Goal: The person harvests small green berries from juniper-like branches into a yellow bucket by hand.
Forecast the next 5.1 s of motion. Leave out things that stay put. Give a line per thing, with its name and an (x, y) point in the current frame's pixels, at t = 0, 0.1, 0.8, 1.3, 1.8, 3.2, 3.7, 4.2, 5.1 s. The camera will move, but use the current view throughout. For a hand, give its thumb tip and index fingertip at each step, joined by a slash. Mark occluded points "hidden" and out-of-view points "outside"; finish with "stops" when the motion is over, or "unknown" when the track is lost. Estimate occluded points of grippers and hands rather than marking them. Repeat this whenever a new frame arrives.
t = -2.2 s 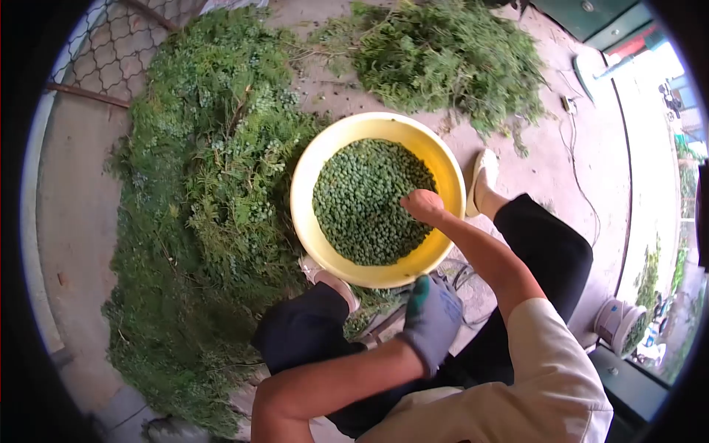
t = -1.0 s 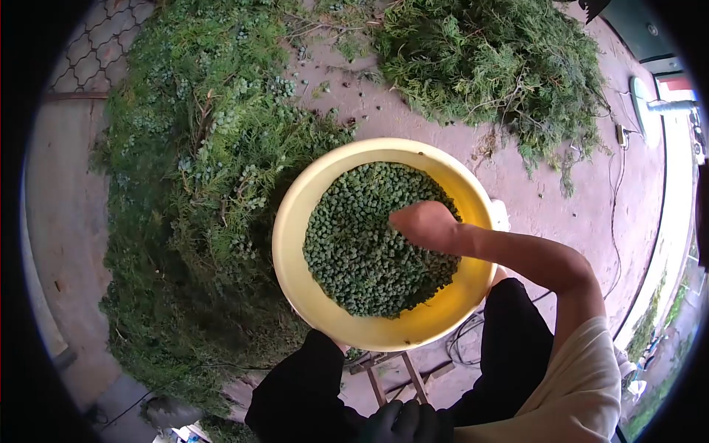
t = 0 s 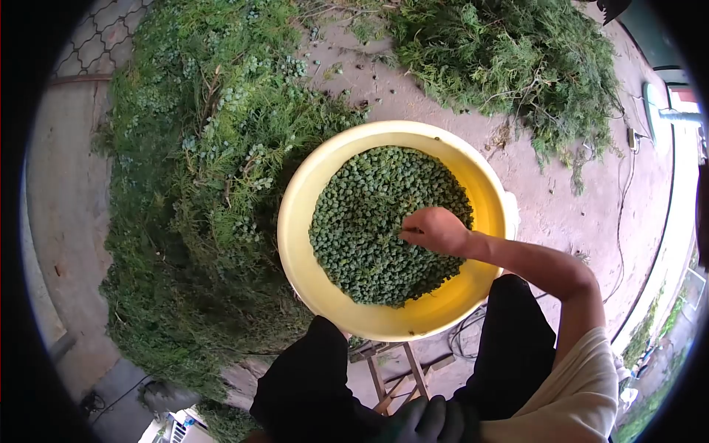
small bunch of green leaf bits: (408, 229) (408, 231) (416, 231) (427, 207) hidden (433, 187) (417, 205) (422, 202) (423, 213)
left hand: (445, 439)/(456, 409) (445, 437)/(457, 406) (435, 426)/(456, 397) (443, 427)/(460, 396) (432, 426)/(453, 397) (427, 426)/(450, 393) (428, 426)/(453, 392) (457, 435)/(469, 396) (453, 433)/(471, 393)
right hand: (405, 235)/(410, 230) (405, 237)/(408, 232) (413, 224)/(421, 233) (425, 215)/(430, 211) (445, 211)/(442, 211) (431, 195)/(426, 192) (425, 203)/(418, 202) (422, 208)/(429, 214) (425, 209)/(415, 213)

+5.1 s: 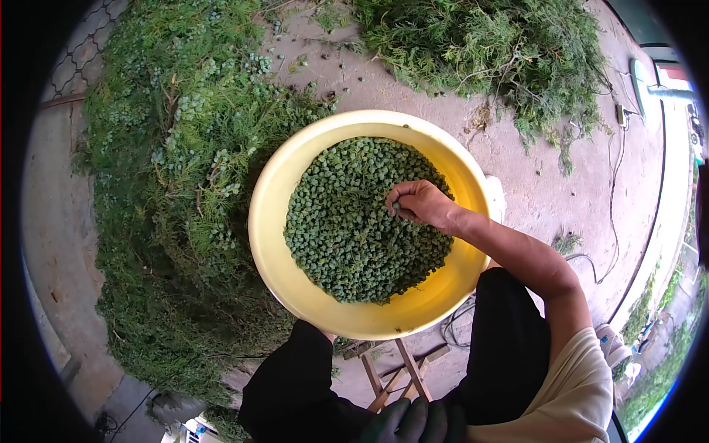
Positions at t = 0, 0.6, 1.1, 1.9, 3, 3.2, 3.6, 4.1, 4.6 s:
small bunch of green sprigs with berries: hidden hidden (370, 228) (390, 188) (414, 225) (415, 250) (403, 305) (418, 293) (438, 267)
left hand: outside/(449, 408) outside/(446, 409) outside/(454, 405) (425, 442)/(438, 408) (408, 427)/(417, 392) (375, 374)/(370, 340) (415, 320)/(395, 262) (420, 314)/(414, 277) (378, 294)/(359, 269)
right hand: (398, 203)/(387, 208) (417, 160)/(390, 141) (375, 233)/(375, 226) (392, 197)/(395, 189) (406, 228)/(416, 232) (415, 244)/(420, 255) (415, 303)/(420, 311) (430, 298)/(431, 308) (456, 244)/(451, 253)

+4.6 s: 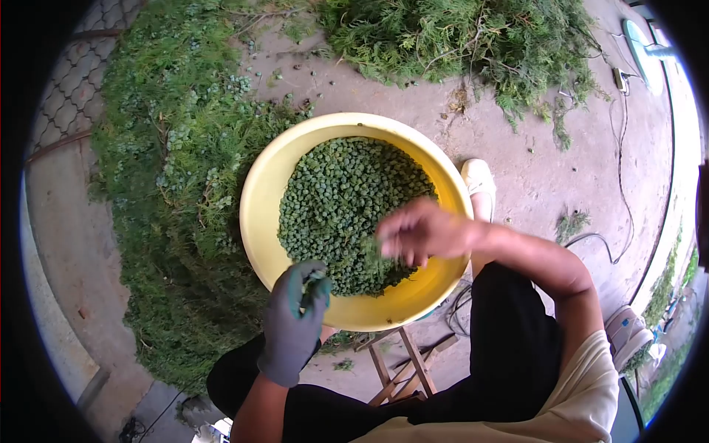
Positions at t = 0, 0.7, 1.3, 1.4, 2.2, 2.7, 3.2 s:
left hand: (326, 285)/(312, 263) (332, 421)/(335, 397) (279, 388)/(270, 362) (277, 383)/(268, 357) (323, 405)/(334, 375) (324, 408)/(336, 378) (320, 407)/(330, 380)
right hand: (394, 236)/(396, 245) (385, 298)/(368, 287) (354, 193)/(334, 173) (361, 193)/(343, 177) (331, 186)/(320, 184) (362, 174)/(355, 172) (339, 225)/(328, 212)

